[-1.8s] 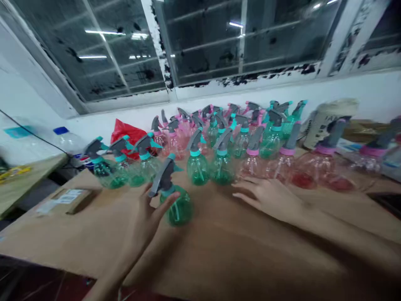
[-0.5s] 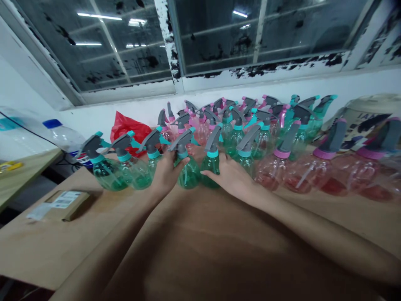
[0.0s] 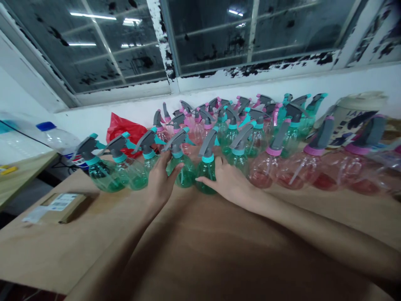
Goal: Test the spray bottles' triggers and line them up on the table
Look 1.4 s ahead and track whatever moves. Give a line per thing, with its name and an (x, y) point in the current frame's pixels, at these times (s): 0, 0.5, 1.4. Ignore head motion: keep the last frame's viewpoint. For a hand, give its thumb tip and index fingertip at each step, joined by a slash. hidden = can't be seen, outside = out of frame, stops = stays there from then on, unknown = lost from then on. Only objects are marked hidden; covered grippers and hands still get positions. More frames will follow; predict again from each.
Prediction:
green spray bottle with grey trigger head: (207, 169) (219, 198) (288, 226)
left hand: (181, 164)/(176, 155) (220, 214)/(208, 179) (302, 208)/(307, 186)
right hand: (199, 177)/(214, 163) (216, 212)/(226, 192) (268, 266)/(271, 212)

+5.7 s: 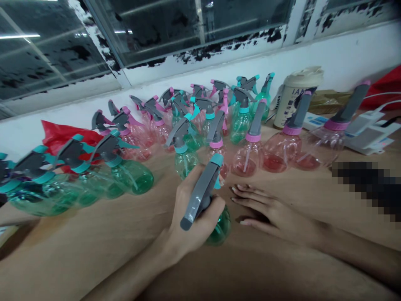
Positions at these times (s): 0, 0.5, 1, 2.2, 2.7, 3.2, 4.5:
green spray bottle with grey trigger head: (210, 209) hidden hidden (212, 210) (209, 213) (177, 221) (155, 172)

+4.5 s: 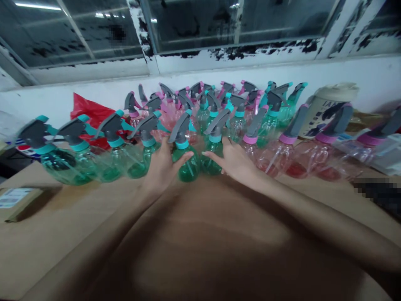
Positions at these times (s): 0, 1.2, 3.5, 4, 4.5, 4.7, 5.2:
green spray bottle with grey trigger head: (214, 150) (225, 176) (259, 196) (259, 196) (260, 196) (260, 195) (253, 192)
left hand: (191, 153)/(178, 137) (206, 184)/(193, 160) (266, 187)/(279, 169) unknown
right hand: (205, 152)/(218, 142) (218, 187)/(226, 164) (266, 214)/(256, 192) stops

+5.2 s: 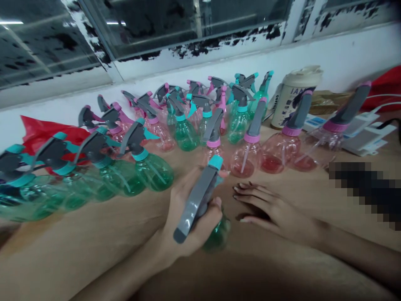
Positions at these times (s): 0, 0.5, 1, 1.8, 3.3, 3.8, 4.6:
green spray bottle with grey trigger head: (207, 216) (202, 202) (199, 200) (198, 203) stops
left hand: (215, 199)/(224, 184) (209, 185)/(206, 188) (207, 188)/(215, 177) (203, 190)/(214, 172) (204, 187)/(201, 191) (208, 183)/(204, 187) (209, 184)/(209, 180)

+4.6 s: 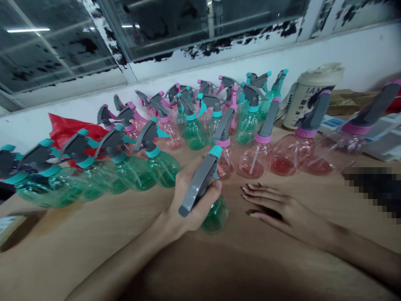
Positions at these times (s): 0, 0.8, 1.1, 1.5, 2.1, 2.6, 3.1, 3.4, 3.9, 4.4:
green spray bottle with grey trigger head: (207, 199) (211, 202) (214, 205) (214, 208) (194, 175) (189, 162) (189, 160) (189, 160) (197, 161) (197, 161)
pink spray bottle with grey trigger head: (224, 151) (224, 151) (224, 151) (224, 151) (224, 151) (222, 152) (222, 157) (226, 165) (245, 205) (260, 251)
left hand: (218, 182)/(219, 178) (227, 184)/(217, 167) (225, 187)/(212, 168) (212, 201)/(203, 183) (193, 168)/(185, 163) (190, 154)/(184, 144) (187, 153)/(184, 149) (187, 153)/(184, 150) (210, 197)/(206, 183) (293, 239)/(276, 192)
right hand: (255, 216)/(243, 200) (254, 216)/(241, 198) (253, 216)/(241, 198) (252, 204)/(242, 192) (219, 158)/(233, 134) (215, 154)/(227, 144) (215, 161)/(227, 147) (219, 172)/(230, 154) (241, 230)/(249, 199) (249, 292)/(246, 220)

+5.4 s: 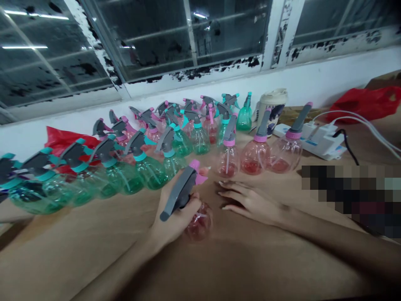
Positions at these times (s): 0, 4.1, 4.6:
pink spray bottle with grey trigger head: (192, 209) hidden (195, 195)

